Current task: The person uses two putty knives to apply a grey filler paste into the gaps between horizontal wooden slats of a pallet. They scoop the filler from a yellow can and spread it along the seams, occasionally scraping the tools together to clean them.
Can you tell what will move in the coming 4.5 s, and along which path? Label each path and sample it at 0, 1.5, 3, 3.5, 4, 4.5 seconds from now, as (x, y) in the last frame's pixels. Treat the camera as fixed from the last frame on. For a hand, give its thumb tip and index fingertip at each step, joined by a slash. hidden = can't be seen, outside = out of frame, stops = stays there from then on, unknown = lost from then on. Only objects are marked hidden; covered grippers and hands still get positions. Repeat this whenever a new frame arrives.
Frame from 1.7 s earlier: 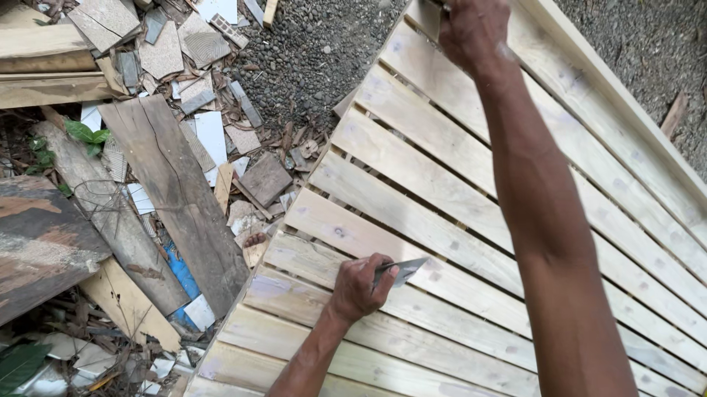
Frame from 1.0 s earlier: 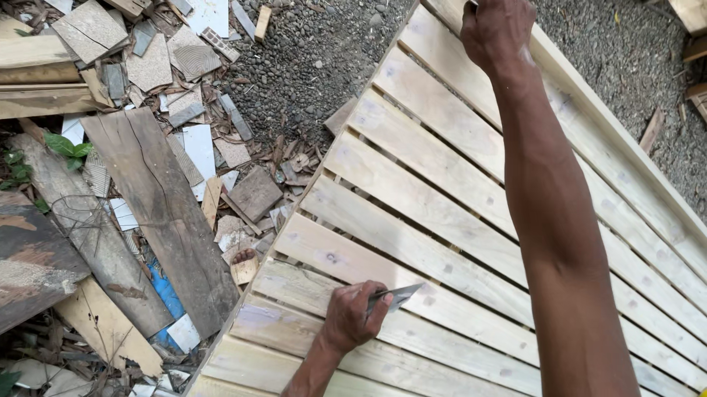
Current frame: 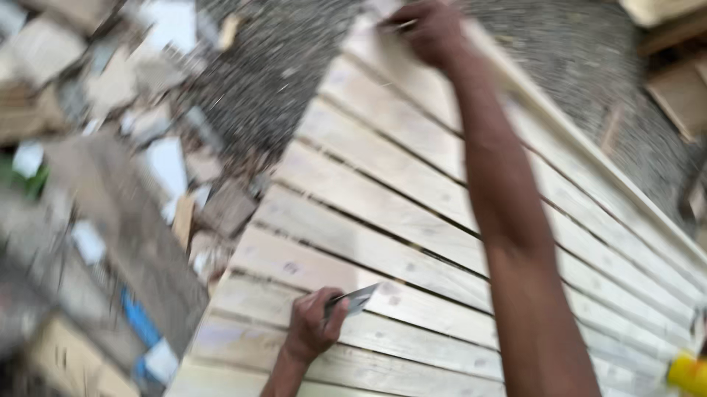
wide metal putty knife: (356, 298) outside (539, 366) (529, 365) (521, 359) (523, 356)
dark metal putty knife: (398, 24) outside (655, 303) (653, 307) (662, 285) (655, 289)
left hand: (353, 295)/(349, 290) outside (538, 366)/(536, 355) (530, 364)/(526, 349) (521, 356)/(516, 348) (523, 356)/(518, 350)
right hand: (391, 28)/(375, 17) outside (657, 309)/(655, 302) (655, 311)/(652, 304) (669, 292)/(665, 285) (658, 293)/(655, 287)

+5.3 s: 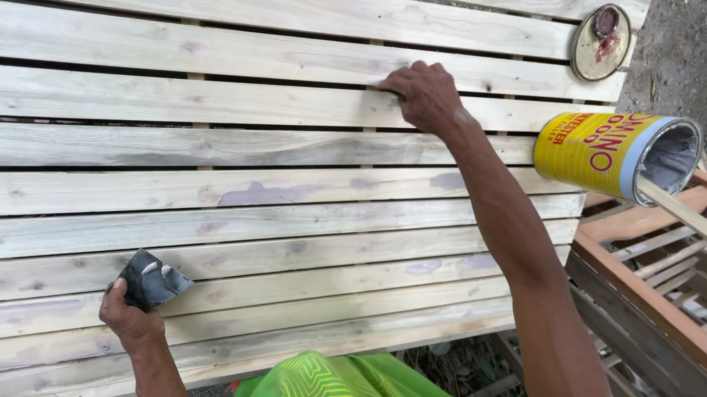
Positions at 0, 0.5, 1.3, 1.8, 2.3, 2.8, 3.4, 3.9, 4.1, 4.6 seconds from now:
wide metal putty knife: (152, 280) (158, 281) (158, 282) (160, 285) (155, 287) (165, 288) (169, 299) (174, 317) (248, 333) outside
dark metal putty knife: (388, 88) (392, 32) (398, 15) outside outside outside outside (286, 298) outside outside
left hand: (119, 281)/(128, 270) (124, 281)/(133, 273) (124, 287)/(134, 279) (127, 289)/(135, 285) (118, 290)/(129, 285) (130, 294)/(141, 291) (130, 307)/(147, 305) (147, 317)/(156, 305) (222, 344)/(230, 321) outside
right hand: (399, 87)/(382, 84) (407, 46)/(392, 33) (413, 24)/(395, 13) outside outside outside outside (285, 305)/(280, 288) outside outside

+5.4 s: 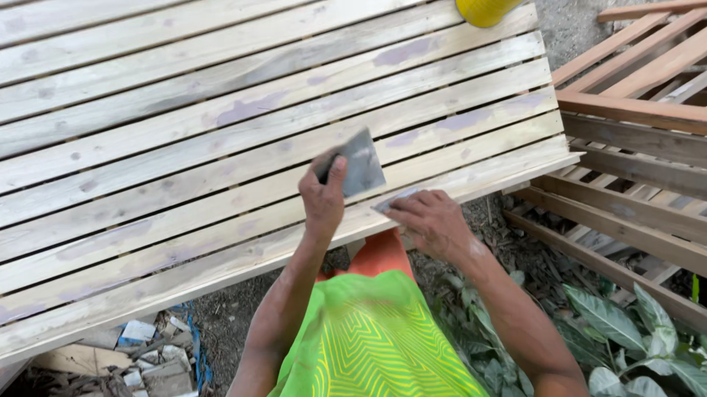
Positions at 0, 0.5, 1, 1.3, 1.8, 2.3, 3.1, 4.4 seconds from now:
wide metal putty knife: (353, 165) (362, 178) (357, 173) (365, 166) (358, 157) (367, 144) (363, 137) (387, 47)
dark metal putty knife: (395, 204) (445, 35) (435, 38) (429, 39) (426, 16) (428, 8) outside (425, 29)
left hand: (339, 162)/(339, 154) (347, 172)/(348, 167) (344, 171)/(346, 169) (351, 162)/(353, 160) (345, 154)/(349, 154) (353, 136)/(357, 136) (348, 132)/(352, 129) (381, 36)/(379, 43)
right hand: (406, 227)/(390, 212) (454, 41)/(444, 29) (442, 49)/(433, 39) (438, 47)/(430, 38) (433, 29)/(425, 16) (434, 12)/outside outside (446, 42)/(427, 32)

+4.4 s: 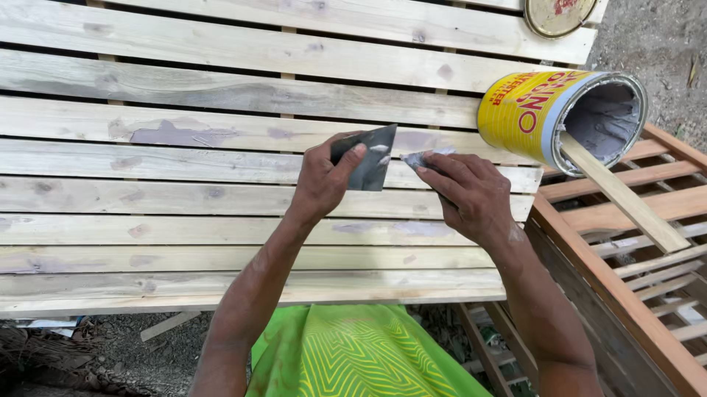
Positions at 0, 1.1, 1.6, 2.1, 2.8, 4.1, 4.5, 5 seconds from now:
wide metal putty knife: (368, 159) (370, 98) (371, 106) (372, 104) (374, 93) (376, 87) (378, 90) (373, 100)
dark metal putty knife: (425, 163) (467, 44) (483, 25) (484, 20) outside outside outside outside
left hand: (363, 149)/(364, 141) (362, 86)/(360, 100) (365, 86)/(358, 102) (366, 87)/(363, 99) (368, 81)/(358, 98) (369, 78)/(362, 91) (371, 81)/(366, 89) (368, 75)/(361, 86)
right hand: (444, 191)/(425, 175) (473, 68)/(466, 43) (488, 29)/(482, 11) (488, 28)/(476, 6) outside outside outside outside

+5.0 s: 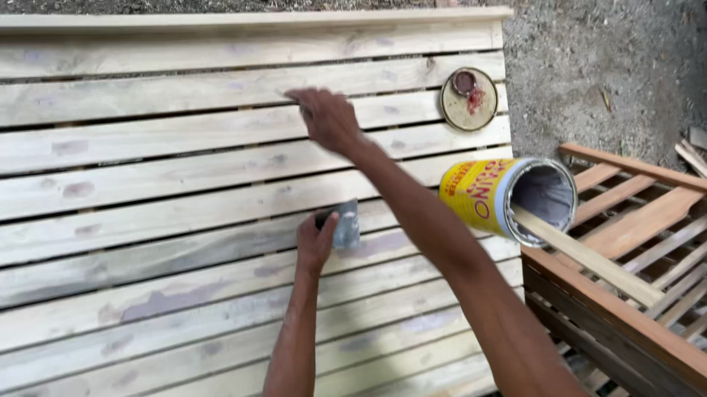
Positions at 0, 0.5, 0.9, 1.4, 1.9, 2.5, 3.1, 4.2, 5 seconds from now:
wide metal putty knife: (342, 225) (380, 283) (402, 390) outside outside outside outside (656, 367) outside
dark metal putty knife: (300, 103) (456, 365) outside outside outside outside outside (646, 342) (659, 373)
left hand: (333, 207)/(329, 214) (363, 286)/(362, 278) (387, 385)/(392, 372) outside outside outside outside/(612, 395) (664, 367)/(643, 346) outside/(682, 389)
right hand: (306, 109)/(293, 94) (446, 377)/(458, 369) outside outside outside outside outside (651, 340)/(647, 329) (661, 375)/(655, 360)

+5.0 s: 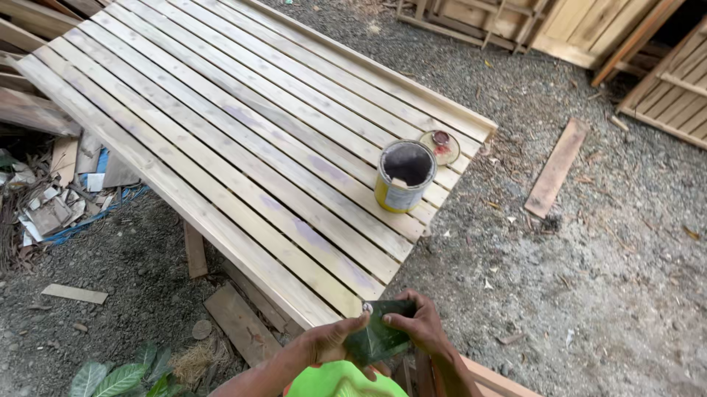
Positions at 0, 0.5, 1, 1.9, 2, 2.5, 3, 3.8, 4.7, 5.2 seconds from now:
wide metal putty knife: (362, 341) (355, 284) (364, 253) (413, 230) (412, 235) (415, 234) (425, 228) (544, 174) (569, 176) (531, 160)
dark metal putty knife: (388, 323) (400, 283) (394, 258) (442, 219) (440, 228) (435, 237) (450, 230) (558, 185) (568, 182) (590, 158)
left hand: (358, 314)/(388, 330) (351, 288)/(369, 272) (369, 254)/(375, 247) (419, 232)/(416, 228) (422, 231)/(416, 226) (427, 240)/(428, 230) (441, 234)/(437, 220) (563, 172)/(544, 165) (596, 176)/(569, 177) (539, 159)/(522, 159)
right hand: (386, 319)/(395, 309) (406, 273)/(414, 270) (399, 250)/(406, 248) (436, 218)/(442, 218) (440, 217)/(446, 218) (433, 232)/(441, 232) (450, 224)/(457, 224) (553, 175)/(559, 174) (569, 180)/(571, 177) (595, 152)/(597, 150)

